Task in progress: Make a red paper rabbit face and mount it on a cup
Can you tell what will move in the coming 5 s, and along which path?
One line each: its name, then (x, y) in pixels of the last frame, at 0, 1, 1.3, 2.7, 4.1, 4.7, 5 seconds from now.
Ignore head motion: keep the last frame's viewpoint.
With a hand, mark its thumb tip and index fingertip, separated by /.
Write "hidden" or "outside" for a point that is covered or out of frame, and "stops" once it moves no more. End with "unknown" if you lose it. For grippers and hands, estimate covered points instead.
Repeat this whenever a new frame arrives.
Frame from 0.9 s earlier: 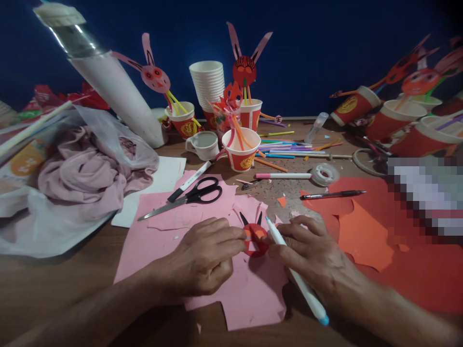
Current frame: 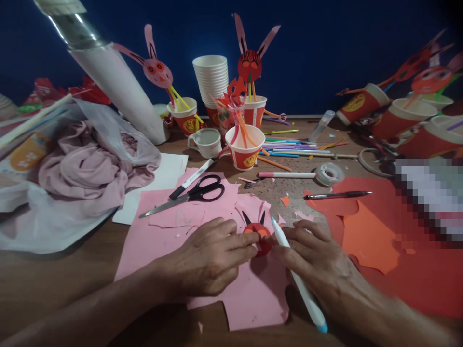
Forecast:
white marker with blue end: (298, 276) (292, 275) (292, 274) (296, 265) (296, 272) (354, 264) (351, 261)
left hand: (237, 255)/(257, 253) (243, 253)/(260, 252) (241, 251)/(261, 251) (243, 255)/(259, 249) (241, 237)/(255, 238) (243, 244)/(253, 243) (241, 243)/(258, 239)
right hand: (291, 254)/(272, 261) (291, 268)/(282, 286) (290, 267)/(286, 288) (288, 260)/(269, 247) (290, 257)/(274, 261) (320, 245)/(308, 243) unknown

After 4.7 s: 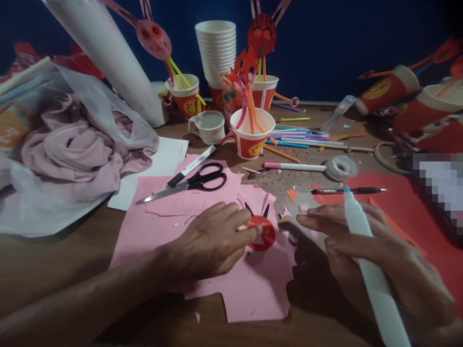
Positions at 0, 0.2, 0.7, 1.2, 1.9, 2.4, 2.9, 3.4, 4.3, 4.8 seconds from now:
white marker with blue end: (373, 270) (369, 266) (363, 259) (326, 253) (324, 263) (324, 262) (269, 315) (362, 276) (311, 251) (299, 256)

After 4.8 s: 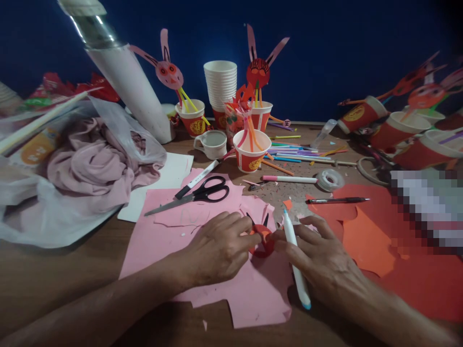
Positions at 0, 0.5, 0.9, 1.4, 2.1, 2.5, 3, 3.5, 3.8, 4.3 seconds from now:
white marker with blue end: (297, 260) (296, 260) (296, 260) (297, 259) (297, 259) (297, 259) (322, 242) (307, 247) (313, 245) (431, 243)
orange marker cap: (241, 232) (236, 228) (232, 226) hidden hidden hidden hidden hidden hidden hidden
left hand: (245, 242)/(255, 245) (238, 229)/(255, 223) (229, 232)/(245, 224) (240, 248)/(255, 249) (244, 246)/(257, 245) (244, 246)/(256, 247) (241, 247)/(252, 249) (244, 247)/(254, 247) (242, 246)/(261, 242) (233, 224)/(244, 227)
right hand: (295, 248)/(271, 246) (295, 249)/(270, 246) (296, 251)/(270, 245) (296, 251)/(270, 245) (293, 252)/(271, 244) (295, 256)/(272, 244) (304, 239)/(288, 233) (300, 247)/(281, 240) (297, 240)/(284, 235) (391, 219)/(359, 212)

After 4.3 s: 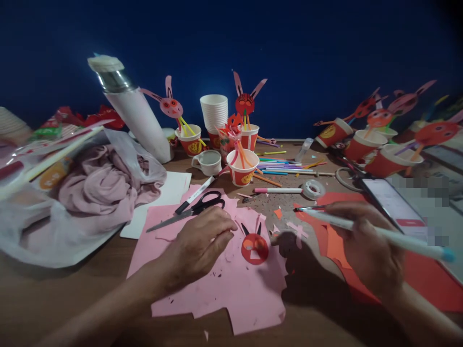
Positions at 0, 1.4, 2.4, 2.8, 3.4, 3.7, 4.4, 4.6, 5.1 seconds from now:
white marker with blue end: (376, 234) (273, 248) (261, 260) (269, 233) (296, 204) (297, 207) (292, 208) (283, 225) (285, 226)
orange marker cap: hidden (233, 243) (226, 250) (230, 227) (269, 189) (269, 196) (263, 202) (249, 227) (248, 225)
left hand: (229, 232)/(238, 235) (235, 236)/(236, 247) (232, 250)/(244, 256) (227, 233)/(235, 209) (202, 215)/(210, 218) (212, 223)/(218, 232) (216, 231)/(223, 229) (227, 244)/(229, 219) (229, 254)/(232, 227)
right hand: (349, 218)/(329, 215) (272, 242)/(265, 250) (263, 254)/(260, 261) (276, 223)/(276, 225) (296, 209)/(289, 200) (298, 212)/(293, 206) (300, 214)/(294, 212) (295, 236)/(285, 232) (289, 237)/(278, 233)

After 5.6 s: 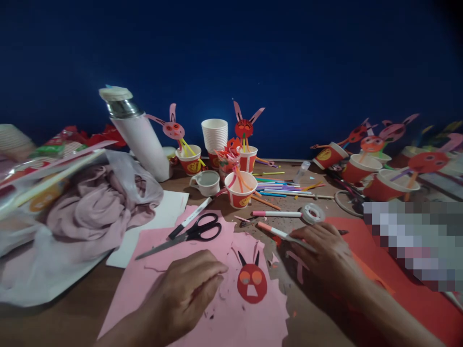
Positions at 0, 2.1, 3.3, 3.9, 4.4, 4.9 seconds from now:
black gel pen: (341, 232) (366, 214) (312, 259) (304, 255) (293, 218) (283, 219)
small dark pen cap: (245, 224) (257, 218) (247, 262) (253, 261) (263, 220) (260, 215)
white marker with black ends: (190, 218) (190, 218) (190, 218) (190, 218) (191, 216) (197, 211)
left hand: (216, 274)/(229, 274) (253, 223)/(253, 223) (263, 266)/(271, 262) (260, 263)/(269, 264) (183, 209)/(190, 213) (187, 221)/(186, 228)
right hand: (292, 240)/(290, 243) (336, 219)/(329, 217) (307, 255)/(298, 260) (300, 252)/(291, 260) (294, 220)/(292, 214) unknown

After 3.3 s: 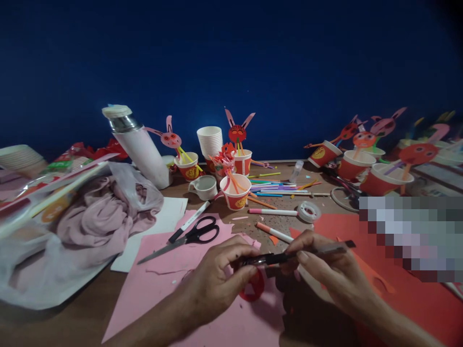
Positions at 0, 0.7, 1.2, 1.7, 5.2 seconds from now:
black gel pen: (304, 254) (297, 250) (288, 216) (279, 218) (279, 218)
small dark pen cap: (245, 261) (250, 261) (260, 221) (257, 215) (257, 215)
white marker with black ends: (190, 222) (190, 222) (191, 219) (197, 214) (294, 294)
left hand: (256, 263)/(264, 259) (252, 260)/(263, 261) (181, 213)/(188, 217) (186, 224)/(186, 231) unknown
right hand: (296, 249)/(288, 255) (289, 247)/(283, 255) (286, 218)/(286, 212) unknown

